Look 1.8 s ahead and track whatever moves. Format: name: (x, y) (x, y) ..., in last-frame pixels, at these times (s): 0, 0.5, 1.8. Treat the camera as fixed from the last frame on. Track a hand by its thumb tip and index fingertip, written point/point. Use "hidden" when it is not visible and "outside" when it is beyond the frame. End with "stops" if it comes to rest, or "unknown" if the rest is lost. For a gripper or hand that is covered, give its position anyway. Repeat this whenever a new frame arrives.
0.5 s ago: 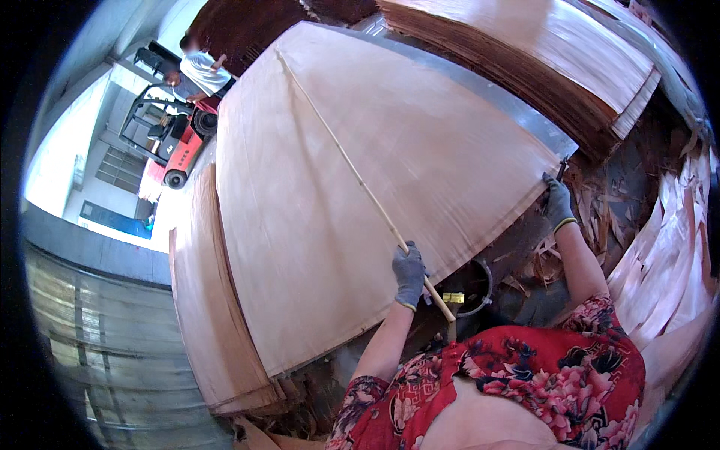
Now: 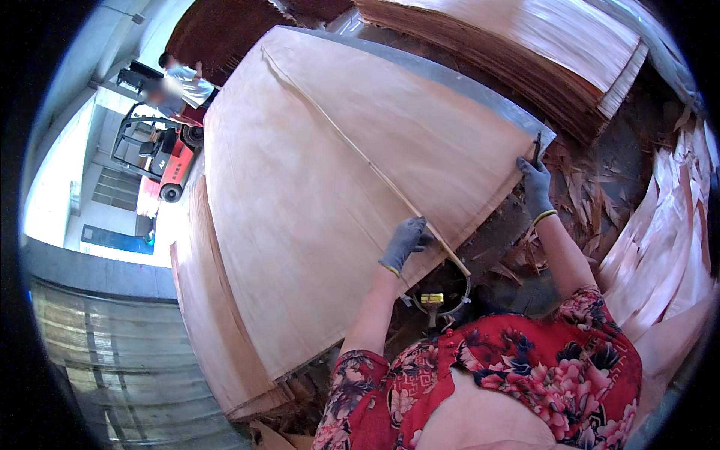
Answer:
long thin bamboo stick: (367, 161) (301, 116) hidden
large pale wood veneer sheet: (349, 191) (297, 218) (316, 270)
small black knife: (537, 151) (377, 255) (430, 195)
left hand: (423, 218)/(426, 224) (452, 270)/(444, 248) (391, 324)/(391, 310)
right hand: (519, 158)/(520, 155) (393, 247)/(386, 240) (435, 218)/(434, 205)

